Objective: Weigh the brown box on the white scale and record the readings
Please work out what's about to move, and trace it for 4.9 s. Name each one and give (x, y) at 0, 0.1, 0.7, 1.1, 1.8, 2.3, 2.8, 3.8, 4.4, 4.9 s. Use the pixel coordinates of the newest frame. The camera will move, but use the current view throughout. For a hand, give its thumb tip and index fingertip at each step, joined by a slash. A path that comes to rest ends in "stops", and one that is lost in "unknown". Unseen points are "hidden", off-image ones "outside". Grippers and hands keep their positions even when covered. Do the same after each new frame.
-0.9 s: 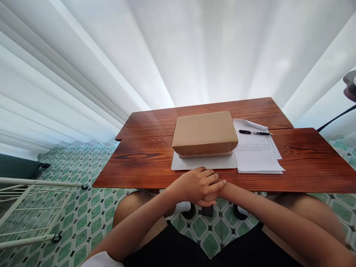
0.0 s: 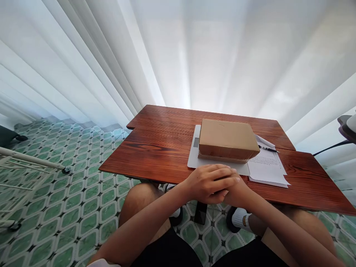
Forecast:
brown cardboard box: (228, 139) (228, 139) (228, 139) (226, 139) (227, 139) (226, 136) (211, 131) (169, 131) (168, 134) (169, 135)
left hand: (225, 190)/(240, 182) (223, 185)/(239, 176) (199, 145)/(199, 132) (204, 140)/(200, 129) (204, 138)/(201, 129) (200, 136)/(198, 124) (180, 128)/(182, 116) (137, 127)/(137, 114) (140, 129)/(137, 120) (143, 133)/(140, 122)

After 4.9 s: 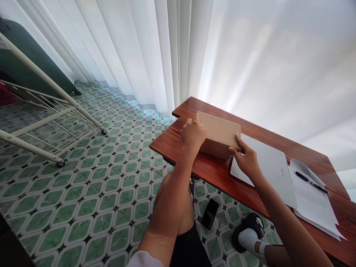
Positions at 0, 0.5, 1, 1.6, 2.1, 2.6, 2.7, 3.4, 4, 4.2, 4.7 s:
brown cardboard box: (218, 135) (209, 133) stops
black pen: (311, 182) (311, 182) (311, 182) (311, 182) (311, 182) (310, 179) (317, 178) outside outside outside (355, 216)
left hand: (200, 126)/(197, 114) (228, 131)/(238, 128) (274, 191)/(273, 192) (277, 208)/(282, 208) (337, 239)/(353, 237) (327, 236)/(326, 227) (325, 235)/(322, 228) (321, 234)/(325, 228) stops
right hand: (230, 147)/(236, 135) (248, 155)/(254, 139) (287, 182)/(280, 177) (307, 195)/(301, 194) (332, 193)/(326, 188) (316, 187)/(317, 188) (320, 187)/(320, 189) (330, 201)/(337, 211) (327, 199)/(334, 209) stops

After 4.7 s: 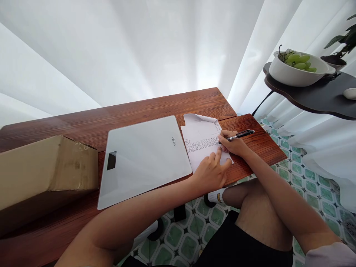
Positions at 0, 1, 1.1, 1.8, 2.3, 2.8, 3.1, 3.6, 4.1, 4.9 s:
brown cardboard box: (40, 182) (40, 182) (40, 182) (40, 182) (40, 182) (40, 182) (40, 182) (40, 182) (40, 182) (50, 176)
black pen: (236, 136) (236, 134) (238, 134) (210, 131) (206, 138) stops
left hand: (223, 171)/(226, 162) (224, 171)/(226, 162) (224, 172)/(226, 163) (224, 171)/(228, 162) (226, 170)/(226, 166) (200, 186)/(203, 182) (144, 192)/(152, 188) (50, 223)/(67, 213) outside outside
right hand: (218, 137)/(224, 143) (218, 138)/(225, 142) (220, 135)/(225, 141) (217, 131)/(215, 125) (214, 121)/(214, 124) (218, 117)/(213, 131) (207, 124)/(208, 137) (197, 139)/(202, 146) (168, 161)/(173, 164) (34, 191)/(70, 157)

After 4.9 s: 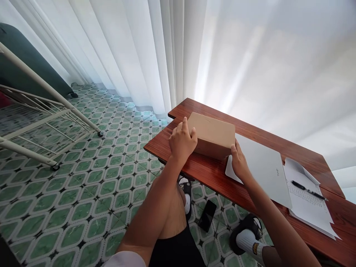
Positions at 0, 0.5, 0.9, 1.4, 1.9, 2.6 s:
brown cardboard box: (210, 136) (210, 136) (216, 133) (242, 134) (275, 150) (279, 161)
left hand: (192, 130)/(186, 118) (192, 130)/(185, 121) (196, 128)/(191, 117) (215, 134)/(216, 123) (244, 149)/(249, 137) (250, 157)/(256, 148)
right hand: (233, 145)/(232, 136) (232, 144)/(227, 136) (239, 144)/(235, 134) (253, 158)/(281, 141) (292, 177)/(306, 162) (301, 184)/(309, 172)

